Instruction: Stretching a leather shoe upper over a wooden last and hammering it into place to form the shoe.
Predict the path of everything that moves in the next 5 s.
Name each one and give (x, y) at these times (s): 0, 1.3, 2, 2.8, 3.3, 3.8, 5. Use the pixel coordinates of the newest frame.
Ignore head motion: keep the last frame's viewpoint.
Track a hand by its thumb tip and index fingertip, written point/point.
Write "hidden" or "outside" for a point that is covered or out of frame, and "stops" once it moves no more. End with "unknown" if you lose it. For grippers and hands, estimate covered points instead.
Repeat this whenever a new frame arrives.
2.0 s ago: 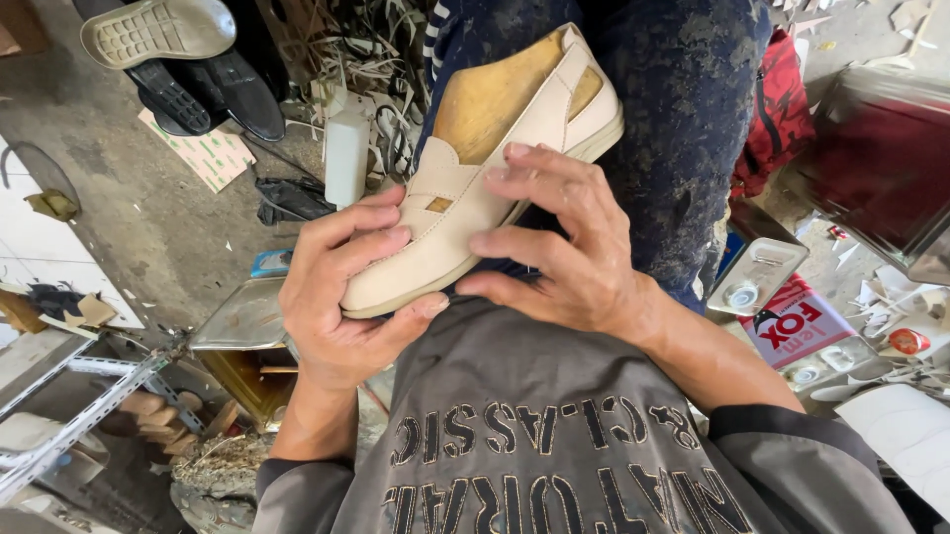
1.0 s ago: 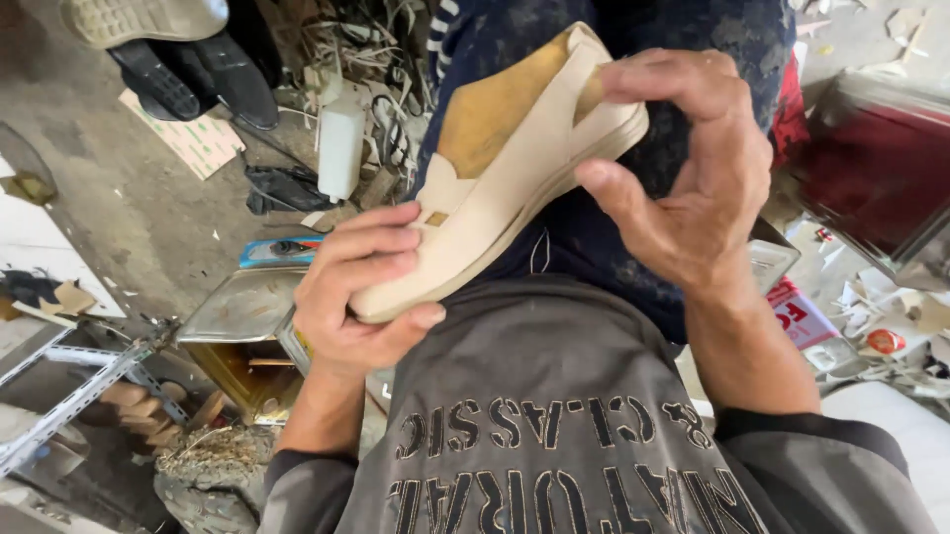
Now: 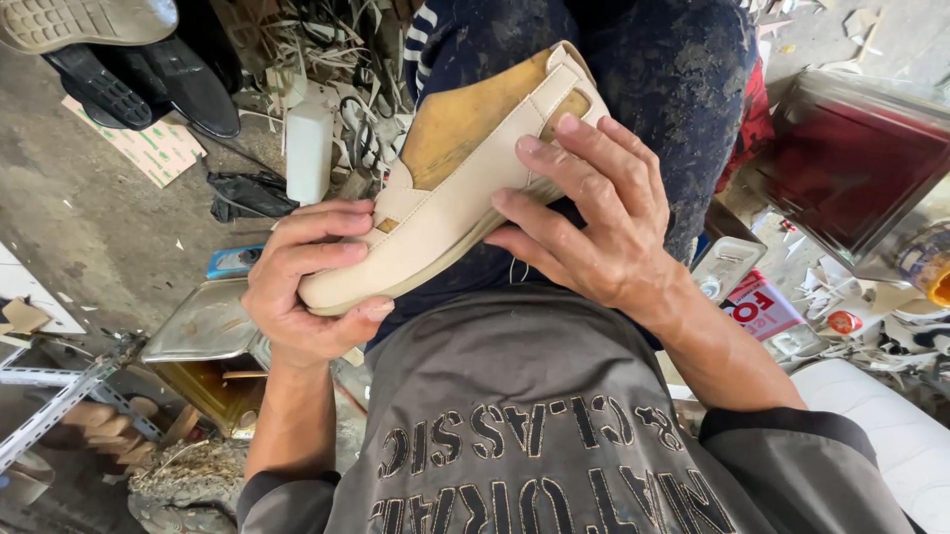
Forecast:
cream leather shoe on wooden last: (457, 181) (457, 190) (457, 185) (464, 182) (495, 249) (467, 183) (427, 237)
left hand: (386, 301)/(357, 250) (387, 292)/(363, 246) (380, 295)/(359, 247) (377, 305)/(351, 255) (511, 301)/(467, 186) (439, 248)/(388, 128) (388, 274)/(409, 233)
right hand: (487, 236)/(504, 195) (501, 199)/(530, 218) (468, 233)/(483, 119) (553, 206)/(596, 103) unknown

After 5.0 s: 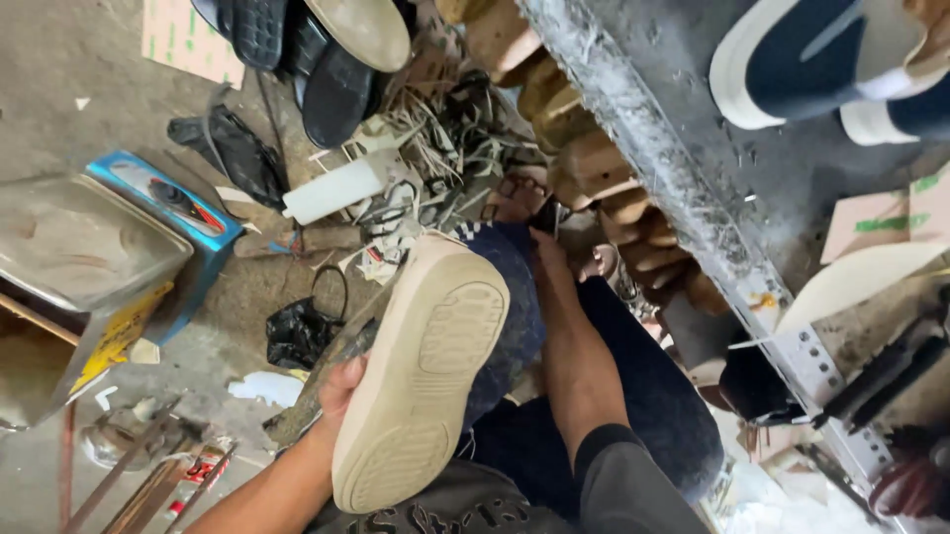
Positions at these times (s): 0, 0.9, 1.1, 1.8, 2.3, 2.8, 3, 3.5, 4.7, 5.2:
cream leather shoe on wooden last: (417, 371) (579, 464) (598, 466) (615, 453) (610, 453) (603, 447) (603, 445) (605, 436) (603, 419) (589, 401)
left hand: (358, 373)/(404, 354) (606, 469)/(592, 401) (633, 464)/(607, 407) (639, 475)/(617, 405) (632, 472)/(604, 402) (622, 469)/(599, 394) (620, 466)/(599, 395) (611, 466)/(592, 385) (595, 463)/(583, 378) (571, 451)/(574, 369)
right hand: (525, 219)/(531, 231) outside outside outside outside outside outside outside outside outside/(617, 526)

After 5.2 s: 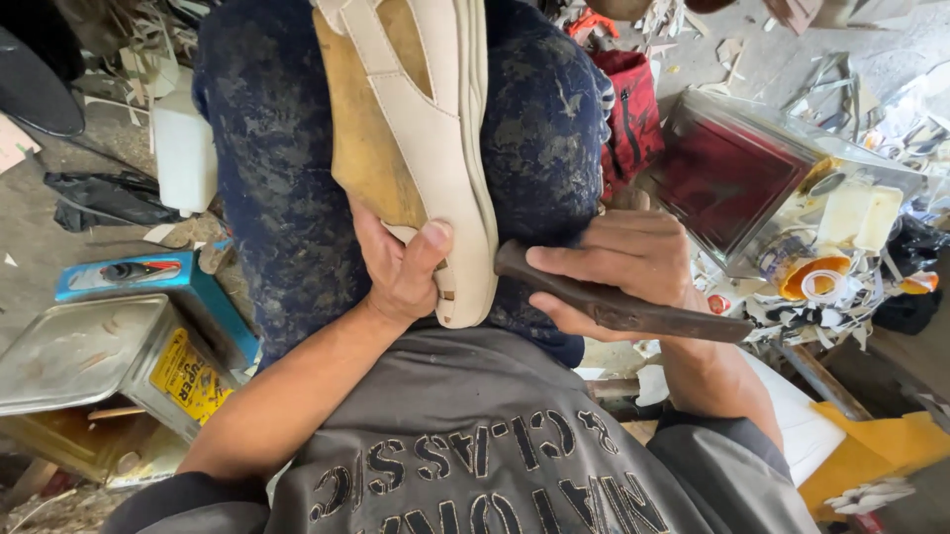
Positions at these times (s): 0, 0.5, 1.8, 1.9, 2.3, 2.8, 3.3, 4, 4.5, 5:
cream leather shoe on wooden last: (419, 145) (416, 144) (431, 152) (426, 144) (442, 214) (437, 238) (445, 232) (447, 224) (447, 213) (450, 212)
cobbler's hammer with wooden handle: (617, 298) (615, 273) (611, 217) (613, 218) (650, 271) (590, 298) (615, 260) (594, 284) (608, 265) (632, 249)
left hand: (444, 216)/(365, 125) (436, 229)/(374, 136) (442, 238)/(384, 151) (439, 237)/(384, 146) (417, 292)/(392, 190) (390, 195)/(408, 130) (399, 202)/(412, 136) (428, 189)/(407, 123) (436, 185)/(400, 120) (442, 186)/(403, 119)
right hand: (536, 295)/(525, 257) (524, 277)/(524, 239) (505, 236)/(500, 205) (506, 231)/(502, 194) (546, 275)/(542, 226) (523, 270)/(537, 239) (506, 265)/(508, 235) (523, 256)/(538, 223) (537, 243)/(532, 209) (547, 207)/(543, 182)

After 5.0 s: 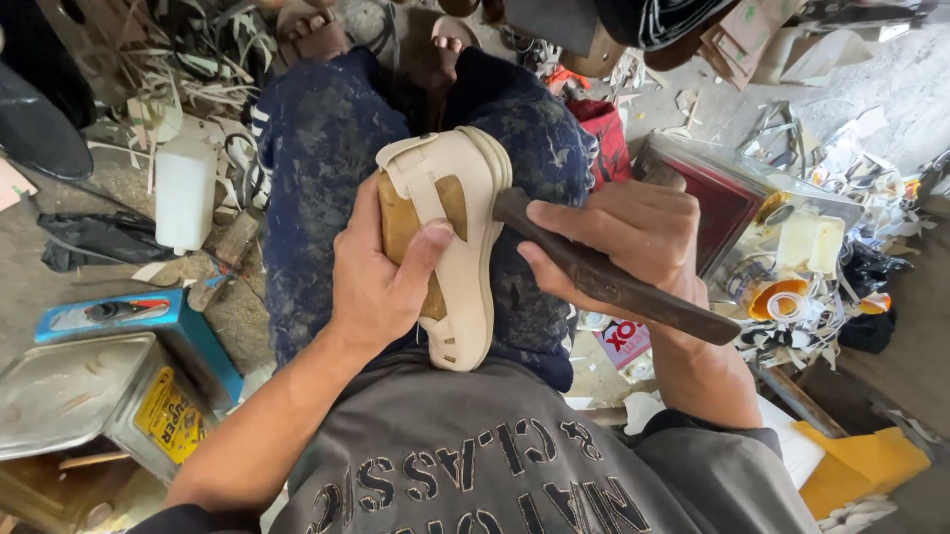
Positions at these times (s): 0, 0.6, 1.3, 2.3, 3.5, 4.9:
cream leather shoe on wooden last: (448, 245) (447, 241) (452, 248) (534, 199) (502, 221) (454, 198)
cobbler's hammer with wooden handle: (609, 271) (627, 211) (644, 126) (651, 323) (686, 343) (620, 346)
left hand: (442, 222)/(406, 165) (443, 226)/(415, 175) (443, 235)/(423, 178) (511, 145)/(495, 173) (523, 268)/(516, 245) (453, 191)/(435, 182)
right hand: (535, 238)/(531, 217) (523, 212)/(528, 184) (526, 186)/(529, 158) (597, 283)/(626, 260) (588, 312)/(598, 285) (563, 316)/(577, 290)

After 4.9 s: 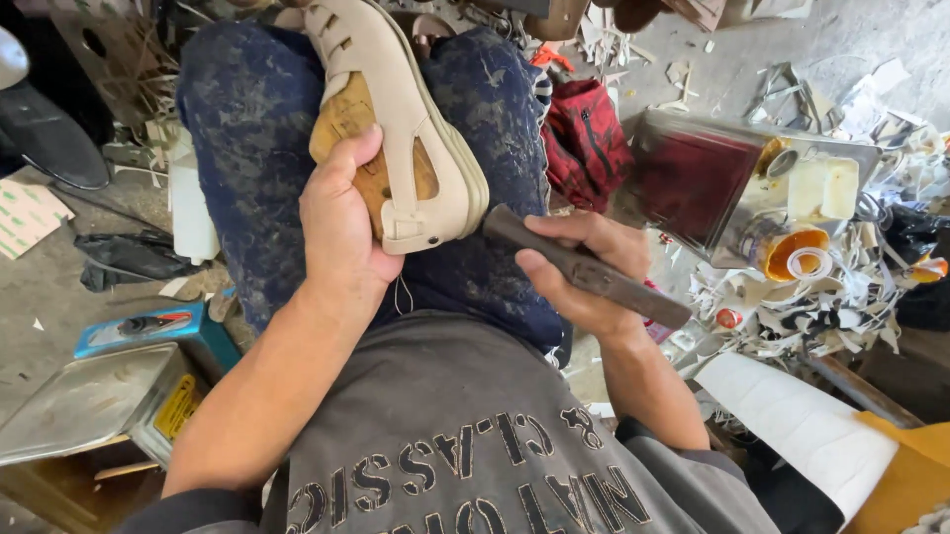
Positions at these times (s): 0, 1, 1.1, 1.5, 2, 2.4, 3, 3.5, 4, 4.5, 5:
cream leather shoe on wooden last: (393, 126) (381, 100) (384, 98) (383, 98) (393, 112) (428, 220) (405, 218) (404, 211) (399, 207) (394, 217) (373, 323)
cobbler's hammer with wooden handle: (586, 271) (561, 241) (562, 212) (557, 201) (554, 123) (608, 267) (538, 322) (538, 289) (536, 277) (537, 280) (560, 344)
left hand: (386, 113)/(377, 116) (391, 127)/(360, 88) (394, 132)/(365, 92) (395, 146)/(369, 97) (386, 157)/(373, 106) (399, 232)/(362, 153) (402, 219)/(364, 135) (398, 215)/(365, 132) (407, 217)/(371, 136) (383, 203)/(388, 130) (376, 284)/(355, 191)
right hand: (523, 246)/(535, 218) (489, 227)/(490, 211) (479, 216)/(479, 205) (470, 201)/(469, 187) (459, 170)/(467, 156) (534, 271)/(539, 245) (475, 303)/(484, 283) (476, 281)/(485, 255) (479, 274)/(471, 249) (482, 267)/(492, 236) (497, 330)/(506, 296)

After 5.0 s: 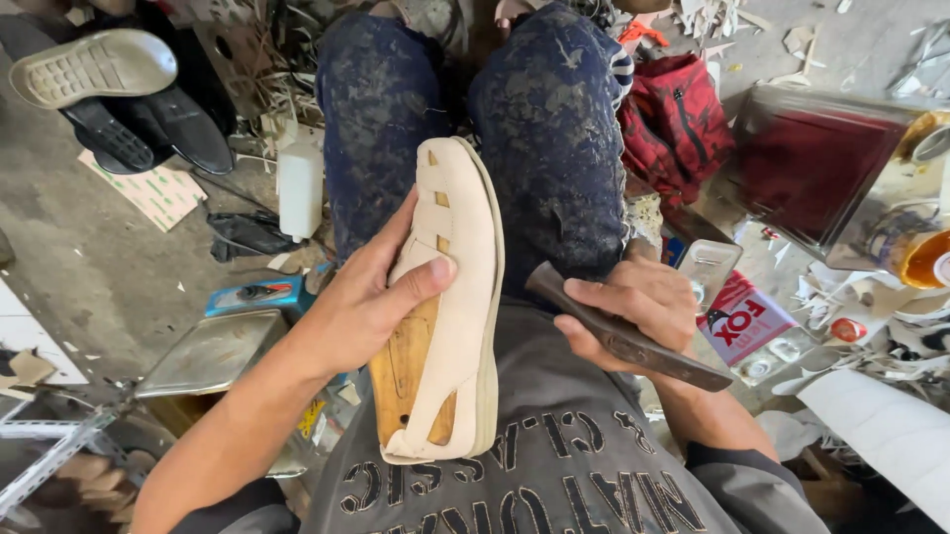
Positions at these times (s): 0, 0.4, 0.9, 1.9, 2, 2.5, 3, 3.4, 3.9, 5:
cream leather shoe on wooden last: (442, 300) (458, 221) (472, 194) (471, 193) (471, 195) (471, 194) (472, 192) (464, 188) (468, 186) (468, 194)
cobbler's hammer with wooden handle: (626, 335) (630, 321) (611, 280) (610, 261) (611, 253) (628, 241) (624, 225) (620, 211) (631, 198) (647, 179)
left hand: (446, 262)/(433, 176) (440, 197)/(435, 125) (461, 195)/(433, 112) (461, 194)/(436, 111) (462, 195)/(437, 112) (466, 196)/(436, 110) (467, 197)/(439, 108) (478, 199)/(453, 107) (482, 204)/(451, 102) (470, 191)/(461, 112)
right hand: (561, 316)/(573, 283) (562, 306)/(574, 271) (547, 268)/(559, 239) (546, 246)/(553, 218) (541, 240)/(545, 212) (546, 234)/(554, 201) (544, 216)/(552, 186) (522, 219)/(532, 193) (535, 210)/(540, 179) (533, 193)/(537, 165)

